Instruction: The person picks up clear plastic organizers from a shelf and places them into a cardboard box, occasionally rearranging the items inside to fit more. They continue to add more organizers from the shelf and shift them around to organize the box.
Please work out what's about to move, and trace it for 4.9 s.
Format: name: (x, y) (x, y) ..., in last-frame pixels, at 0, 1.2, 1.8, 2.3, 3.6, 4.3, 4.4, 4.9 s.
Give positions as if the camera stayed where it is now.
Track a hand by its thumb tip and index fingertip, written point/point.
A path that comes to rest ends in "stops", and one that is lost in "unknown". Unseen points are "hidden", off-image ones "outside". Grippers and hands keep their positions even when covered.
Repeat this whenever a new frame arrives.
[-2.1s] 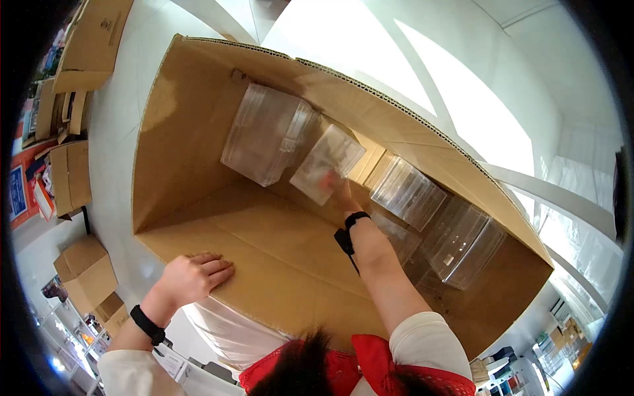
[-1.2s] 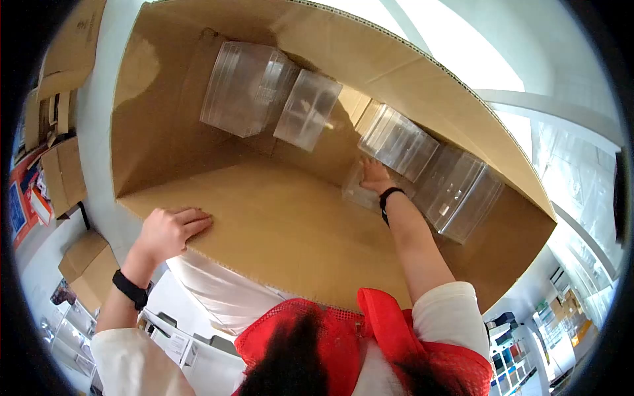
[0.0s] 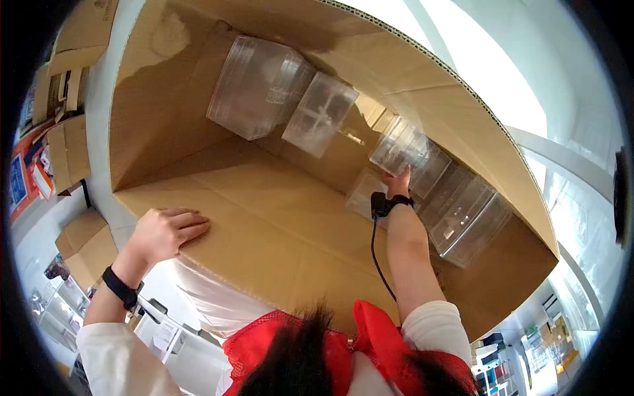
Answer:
clear divided organizer with sticker: (409, 156) (413, 162) (385, 170) (368, 153) (360, 151) (315, 113) stops
clear plastic compartment organizer: (369, 196) (369, 196) (369, 196) (369, 196) (369, 196) (369, 196) (369, 196) (380, 208)
right hand: (413, 179)/(394, 176) (413, 188)/(401, 177) (382, 176)/(403, 185) (368, 158)/(384, 169) (361, 160)/(384, 161) (332, 127)/(343, 123) (333, 128)/(346, 125) (372, 198)/(387, 178)

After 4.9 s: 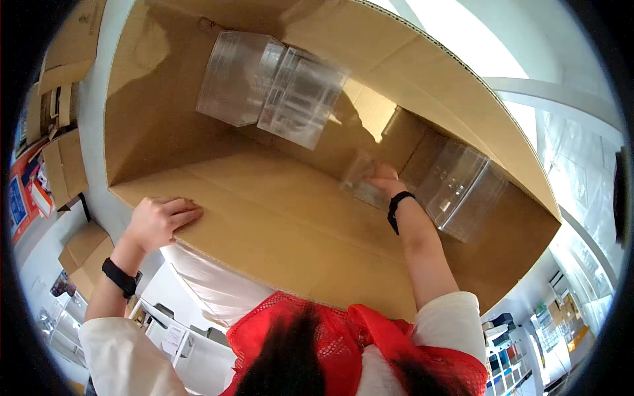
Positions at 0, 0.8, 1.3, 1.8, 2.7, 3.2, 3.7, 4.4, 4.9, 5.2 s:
clear divided organizer with sticker: (302, 99) (302, 99) (302, 99) (302, 99) (302, 99) (302, 99) (302, 99) (311, 116) (378, 147) (374, 163)
clear plastic compartment organizer: (371, 182) (379, 184) (385, 189) (379, 193) (375, 190) (371, 189) (377, 191) stops
right hand: (365, 177)/(378, 157) (371, 195)/(384, 166) (370, 189)/(388, 164) (367, 203)/(372, 179) (372, 199)/(383, 172) (377, 180)/(381, 179) (333, 145)/(341, 136) (318, 141)/(339, 133) (403, 177)/(414, 155) (402, 186)/(407, 166)

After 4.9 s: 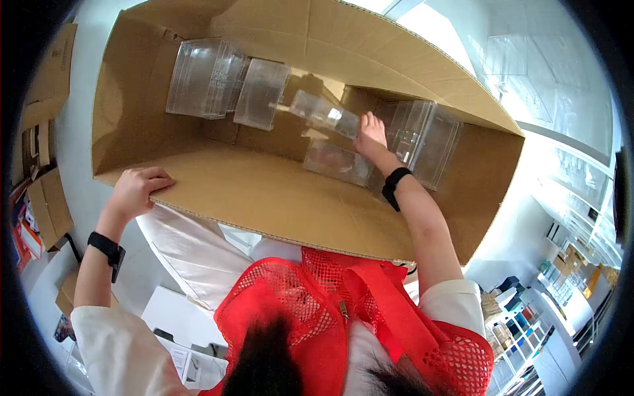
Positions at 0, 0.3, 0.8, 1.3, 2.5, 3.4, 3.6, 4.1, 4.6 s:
clear divided organizer with sticker: (326, 115) (328, 133) (334, 134) (340, 117) (348, 118) stops
left hand: (153, 194)/(168, 183) (151, 201)/(169, 182) (151, 198)/(170, 180) (153, 202)/(170, 182) (150, 199)/(168, 184) (321, 159)/(322, 157) (324, 168)/(327, 165) (333, 202)/(332, 196) (335, 195)/(334, 189)
right hand: (357, 139)/(362, 116) (360, 150)/(360, 132) (364, 151)/(364, 131) (365, 126)/(365, 112) (370, 120)/(368, 118) (424, 177)/(408, 173) (416, 181)/(406, 178) (416, 195)/(413, 203) (409, 173)/(405, 179)

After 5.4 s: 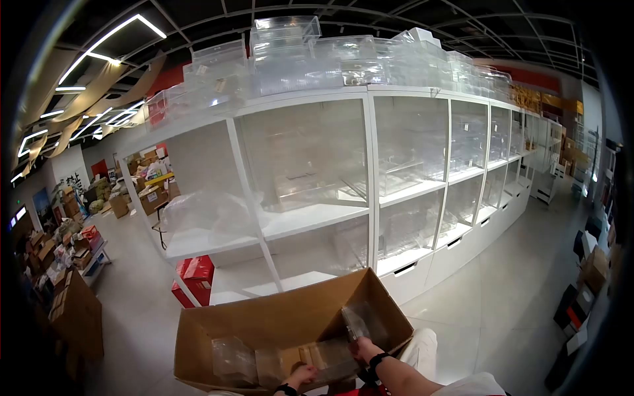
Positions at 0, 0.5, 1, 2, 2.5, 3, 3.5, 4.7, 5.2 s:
left hand: (316, 370)/(318, 370) (315, 368)/(317, 371) (316, 369)/(317, 371) (316, 368)/(317, 371) (318, 374)/(318, 374) (322, 373)/(324, 371) (328, 339)/(327, 341) (348, 335)/(341, 339) (357, 338)/(346, 332)
right hand: (356, 340)/(353, 341) (355, 339)/(351, 342) (356, 339)/(352, 341) (358, 340)/(354, 342) (355, 340)/(357, 342) (342, 307)/(354, 307) (351, 330)/(369, 323) (360, 327)/(371, 326) (366, 323)/(383, 323)

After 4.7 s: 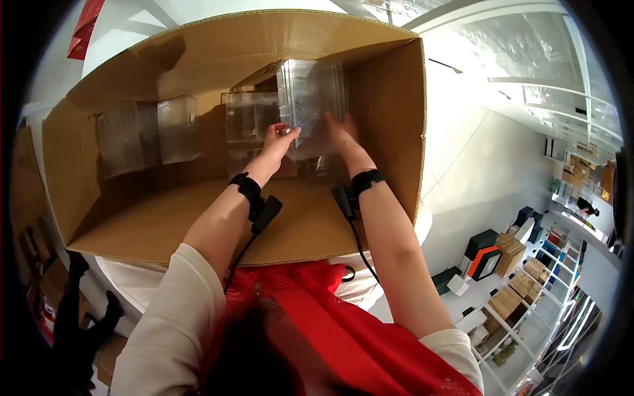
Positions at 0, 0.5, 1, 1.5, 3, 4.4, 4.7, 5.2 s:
clear plastic compartment organizer: (255, 161) (255, 161) (255, 161) (255, 161) (260, 158) (251, 148) (251, 151) (245, 149)
large clear plastic drawer organizer: (312, 107) (329, 101) (332, 102) (322, 106) (323, 104) (328, 107) stops
left hand: (301, 130)/(286, 125) (313, 141)/(298, 116) (312, 142)/(303, 115) (305, 136)/(302, 121) (248, 177)/(263, 146) (226, 121)/(229, 133) (219, 139)/(228, 147) (210, 138)/(225, 161)
right hand: (326, 114)/(343, 113) (339, 111)/(364, 122) (332, 125)/(355, 124) (307, 90)/(319, 70) stops

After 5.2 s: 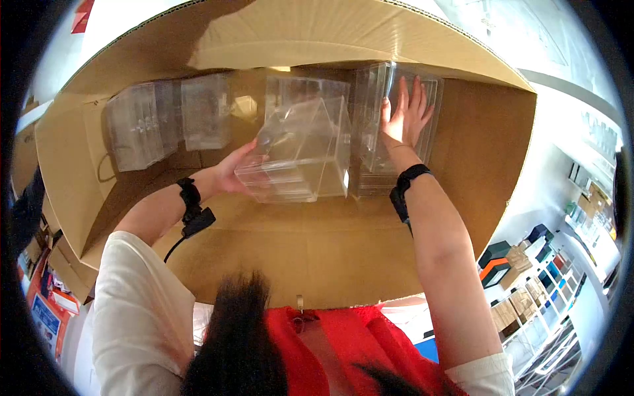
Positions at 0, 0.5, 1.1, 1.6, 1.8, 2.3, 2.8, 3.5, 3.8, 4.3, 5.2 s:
clear plastic compartment organizer: (296, 153) (316, 134) (327, 116) (314, 118) (310, 116) (313, 110) (317, 99) (314, 107) (307, 88) (311, 87) (318, 86)
left hand: (255, 139)/(268, 160) (275, 135)/(284, 147) (297, 110)/(293, 117) (282, 118)/(287, 120) (280, 112)/(278, 105) (297, 92)/(304, 82) (317, 119)/(316, 114) (310, 116)/(321, 115) (300, 113)/(313, 113) (259, 99)/(273, 100) (288, 113)/(279, 100)

